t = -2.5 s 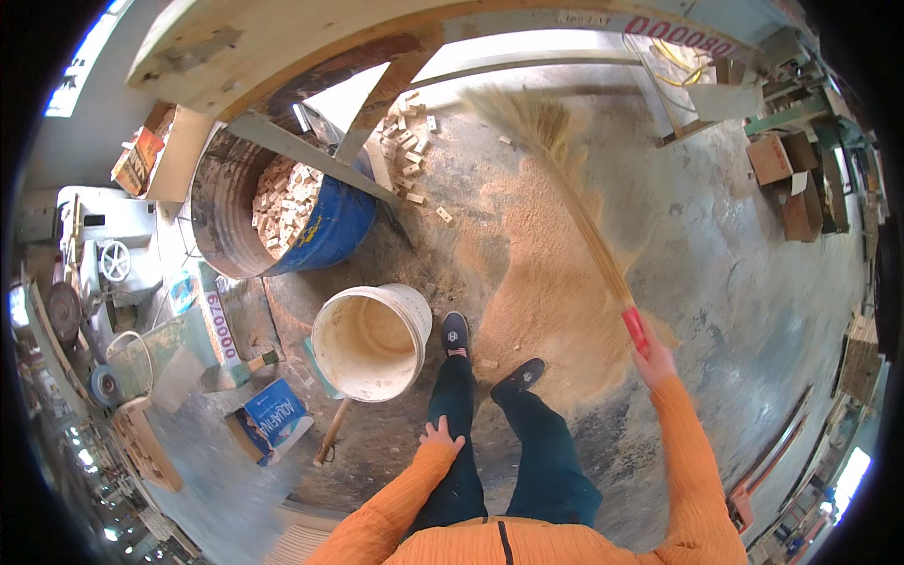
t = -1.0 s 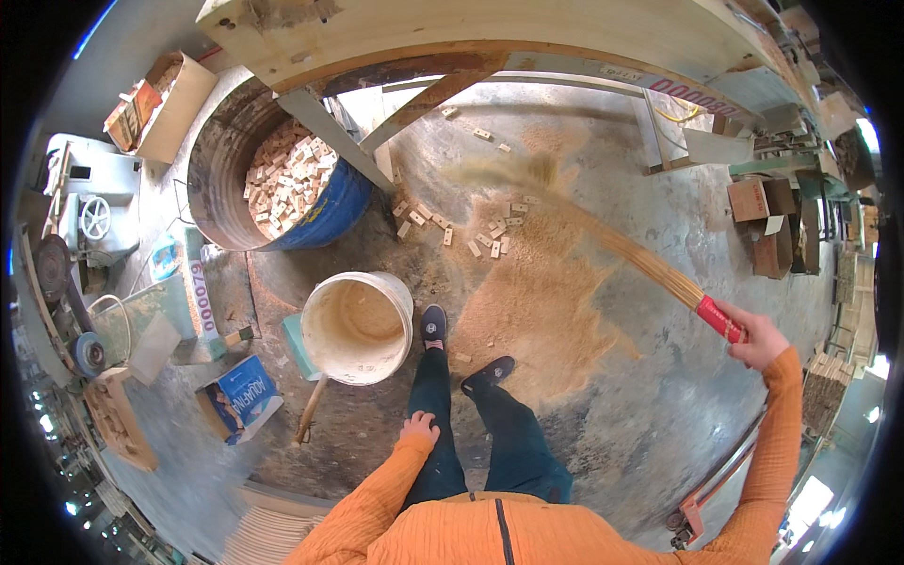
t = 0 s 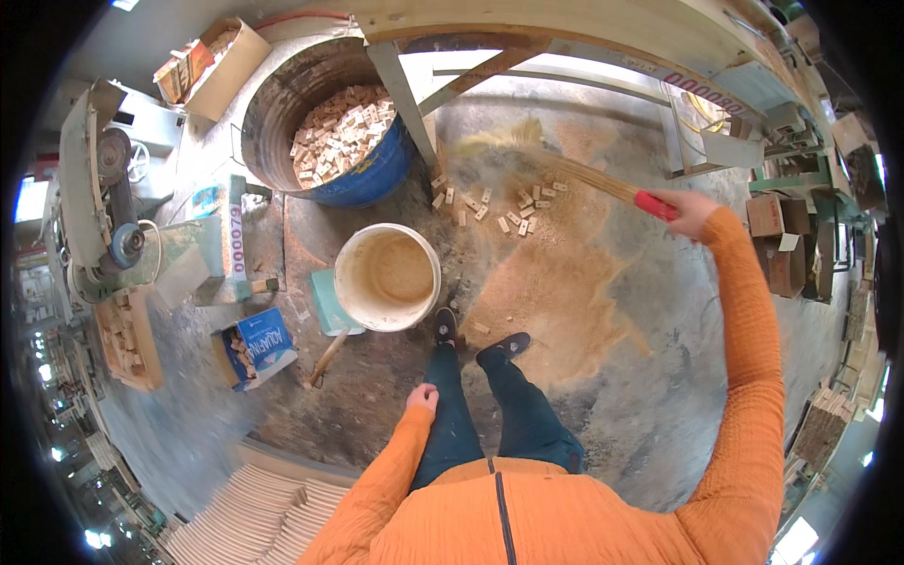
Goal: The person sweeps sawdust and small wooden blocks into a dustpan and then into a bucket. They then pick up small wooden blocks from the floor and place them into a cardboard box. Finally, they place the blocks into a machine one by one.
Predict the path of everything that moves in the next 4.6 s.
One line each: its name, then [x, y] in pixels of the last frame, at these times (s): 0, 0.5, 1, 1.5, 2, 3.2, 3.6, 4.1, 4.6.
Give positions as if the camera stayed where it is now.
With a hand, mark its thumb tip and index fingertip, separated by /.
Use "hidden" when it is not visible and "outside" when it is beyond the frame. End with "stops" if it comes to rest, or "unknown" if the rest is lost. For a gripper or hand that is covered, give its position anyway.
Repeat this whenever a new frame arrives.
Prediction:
straw broom with red handle: [576, 171] [489, 165] [550, 144] [542, 171] [504, 174] [594, 154] [564, 215] [494, 208] [459, 224]
left hand: [439, 390]/[436, 385] [420, 422]/[421, 419] [433, 414]/[433, 411] [432, 417]/[431, 415] [433, 414]/[433, 411] [439, 409]/[440, 406] [432, 412]/[434, 409] [416, 404]/[417, 400] [390, 420]/[391, 417]
right hand: [671, 225]/[647, 192] [533, 209]/[516, 185] [616, 200]/[593, 179] [560, 211]/[562, 202] [513, 226]/[518, 223] [655, 224]/[646, 194] [631, 259]/[609, 237] [609, 255]/[575, 223] [554, 190]/[520, 186]

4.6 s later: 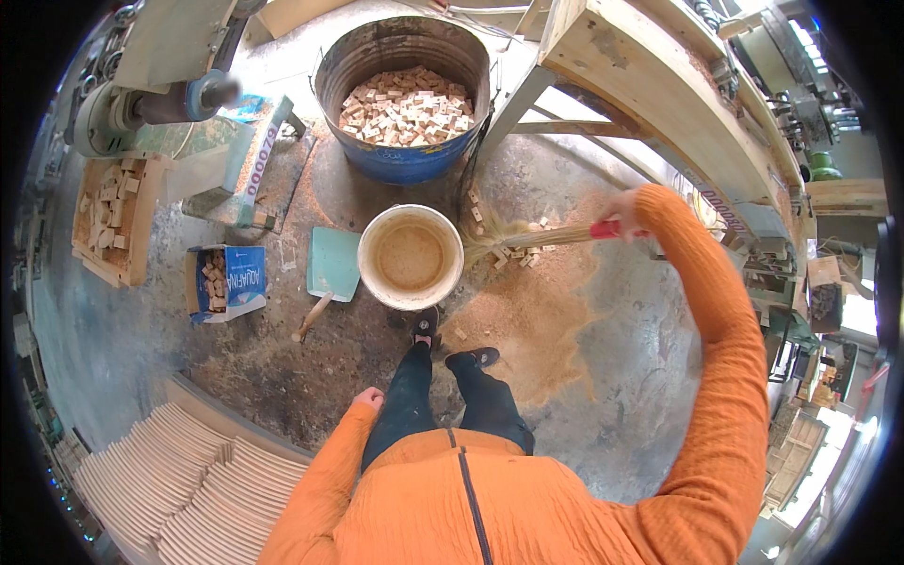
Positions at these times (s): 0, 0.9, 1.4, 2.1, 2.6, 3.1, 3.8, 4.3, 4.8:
straw broom with red handle: [544, 237] [576, 259] [585, 238] [597, 343] [595, 426] [605, 432] [561, 357] [539, 330] [539, 330]
left hand: [384, 394]/[383, 391] [390, 377]/[388, 375] [385, 378]/[380, 378] [415, 355]/[413, 352] [477, 397]/[477, 390] [483, 347]/[485, 343] [488, 305]/[487, 302] [492, 259]/[500, 252] [490, 256]/[504, 249]
right hand: [629, 241]/[599, 228] [670, 305]/[641, 278] [587, 285]/[587, 274] [604, 451]/[615, 425] [550, 480]/[570, 471] [578, 429]/[582, 425] [551, 336]/[549, 332] [568, 245]/[568, 237] [561, 253]/[561, 244]

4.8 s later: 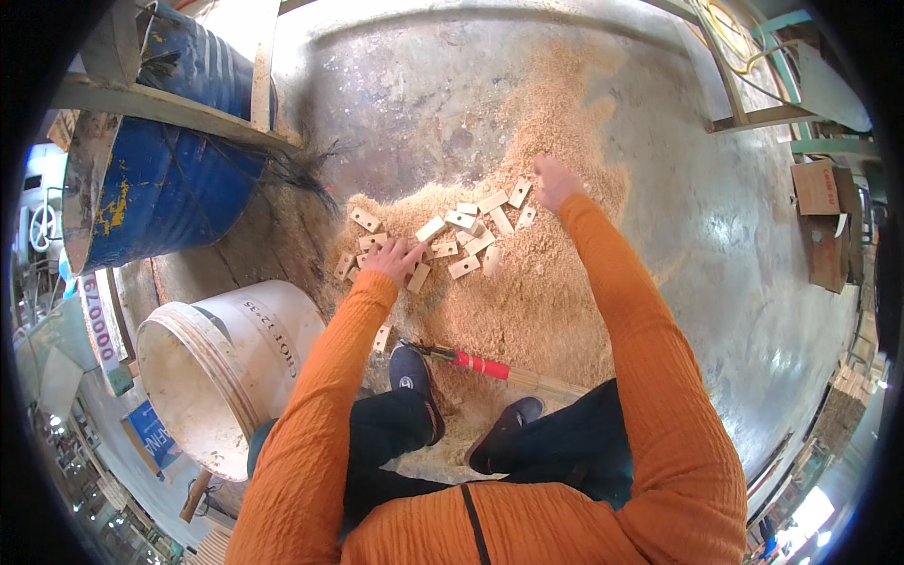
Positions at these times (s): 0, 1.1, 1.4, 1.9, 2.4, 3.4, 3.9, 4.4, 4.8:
handful of small wooden blocks: [417, 243] [420, 260] [355, 275] hidden hidden hidden hidden hidden hidden
handful of small wooden blocks: [528, 184] [480, 200] [490, 187] hidden hidden hidden hidden hidden hidden
handful of small wooden blocks: hidden hidden hidden [357, 262] [357, 262] [385, 284] [436, 280] [442, 288] [381, 266]
handful of small wooden blocks: hidden hidden [471, 222] [465, 219] [460, 217] [532, 226] [469, 216] [504, 247] [458, 241]
left hand: [399, 269]/[421, 242] [421, 269]/[412, 252] [366, 293]/[353, 272] unknown
right hand: [544, 191]/[536, 173] [486, 196]/[484, 188] [493, 193]/[502, 185] unknown

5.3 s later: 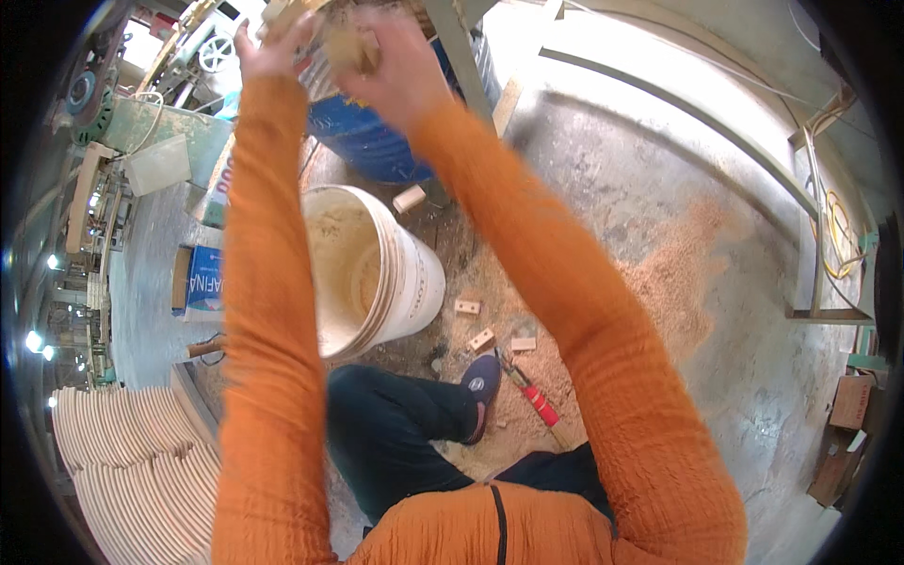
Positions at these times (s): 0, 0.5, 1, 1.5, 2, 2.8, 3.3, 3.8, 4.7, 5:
handful of small wooden blocks: [468, 307] [468, 307] [468, 307] [397, 208] [405, 209] [500, 231] [303, 125] hidden hidden hidden
handful of small wooden blocks: [596, 283] [596, 283] [596, 283] [590, 278] [576, 282] [562, 300] [434, 165] hidden hidden hidden
handful of small wooden blocks: hidden hidden hidden hidden hidden hidden hidden [581, 324] [526, 323] [521, 318]
left hand: [307, 28]/[268, 26] [451, 302]/[453, 289] [456, 326]/[454, 311] [403, 210]/[386, 209] [403, 229]/[395, 211] [491, 237]/[494, 232] [322, 139]/[297, 119] [480, 242]/[484, 229] [516, 305]/[520, 306] [519, 307]/[528, 316]
right hand: [345, 60]/[360, 28] [559, 324]/[562, 321] [603, 300]/[608, 278] [584, 294]/[601, 275] [585, 291]/[594, 279] [555, 315]/[557, 306] [441, 200]/[443, 168] [597, 277]/[601, 276] [562, 312]/[568, 310] [504, 331]/[524, 306]

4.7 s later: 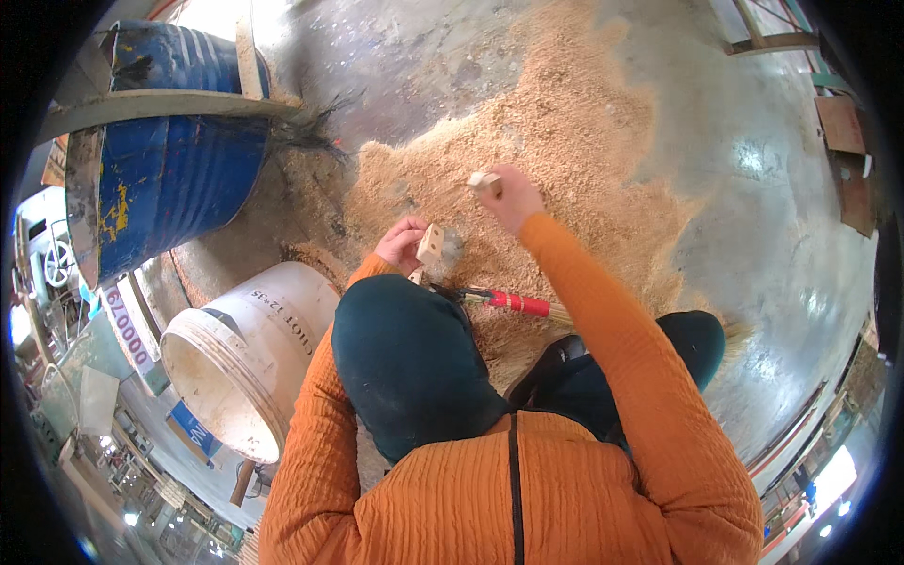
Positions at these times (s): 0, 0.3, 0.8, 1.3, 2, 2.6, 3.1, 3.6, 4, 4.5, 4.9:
straw broom with red handle: [562, 314] [562, 314] [562, 314] [562, 314] [615, 327] [699, 351] hidden hidden hidden hidden hidden
handful of small wooden blocks: [439, 246] [424, 253] [395, 267] hidden hidden hidden hidden hidden hidden hidden hidden
small wooden block with holes: hidden hidden hidden [422, 283] [422, 283] [404, 289] [242, 400] hidden hidden hidden hidden
left hand: [421, 226]/[427, 221] [423, 229]/[442, 228] [391, 252]/[406, 237] [60, 264]/[54, 244] [402, 442]/[389, 439] [412, 312]/[398, 285] [269, 402]/[252, 376] unknown
right hand: [475, 198]/[483, 188] [424, 269]/[424, 227] [438, 264]/[442, 232] [462, 301]/[469, 282] [561, 301]/[551, 308] [646, 348]/[639, 361] outside [822, 222]/[820, 195] [855, 378]/[855, 317] unknown

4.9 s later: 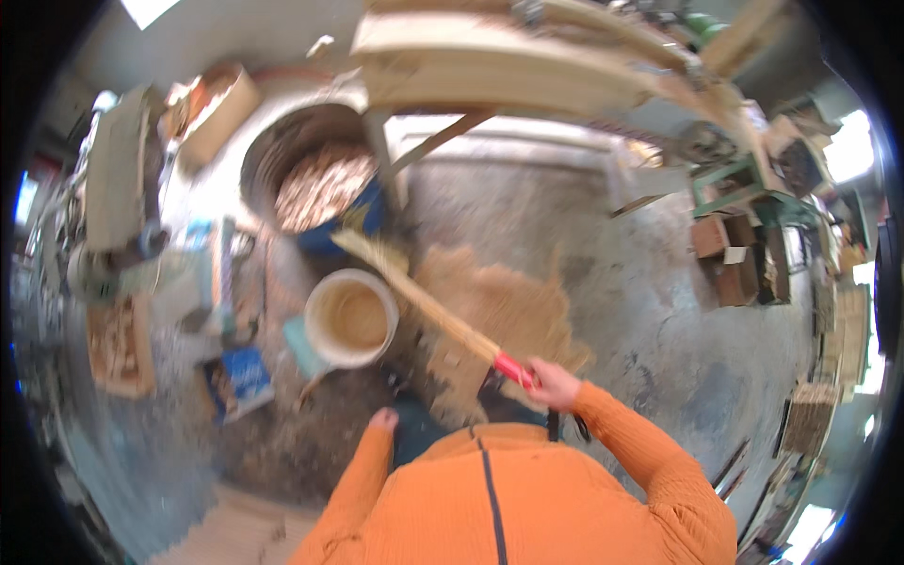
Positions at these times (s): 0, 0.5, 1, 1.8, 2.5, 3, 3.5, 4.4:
straw broom with red handle: [441, 316] [341, 297] [416, 287] [475, 349] [456, 361] [406, 386] [417, 363] [494, 442]
white plastic bucket: [352, 318] [352, 318] [359, 319] [446, 249] [443, 195] stops
green dustpan with wooden handle: [304, 349] [304, 349] [304, 349] [304, 349] [304, 349] [304, 349] [311, 346] [363, 427]
left hand: [398, 411]/[395, 409] [323, 372]/[314, 372] [342, 352]/[333, 348] [419, 272]/[419, 276] [394, 274]/[391, 270] [308, 401]/[296, 398] [308, 393]/[301, 394] [328, 460]/[332, 460]
right hand: [529, 388]/[523, 367] [433, 367]/[420, 340] [456, 341]/[461, 334] [485, 433]/[485, 427] [470, 487]/[478, 471] [473, 487]/[474, 457] [439, 428]/[451, 412] [488, 501]/[499, 484]

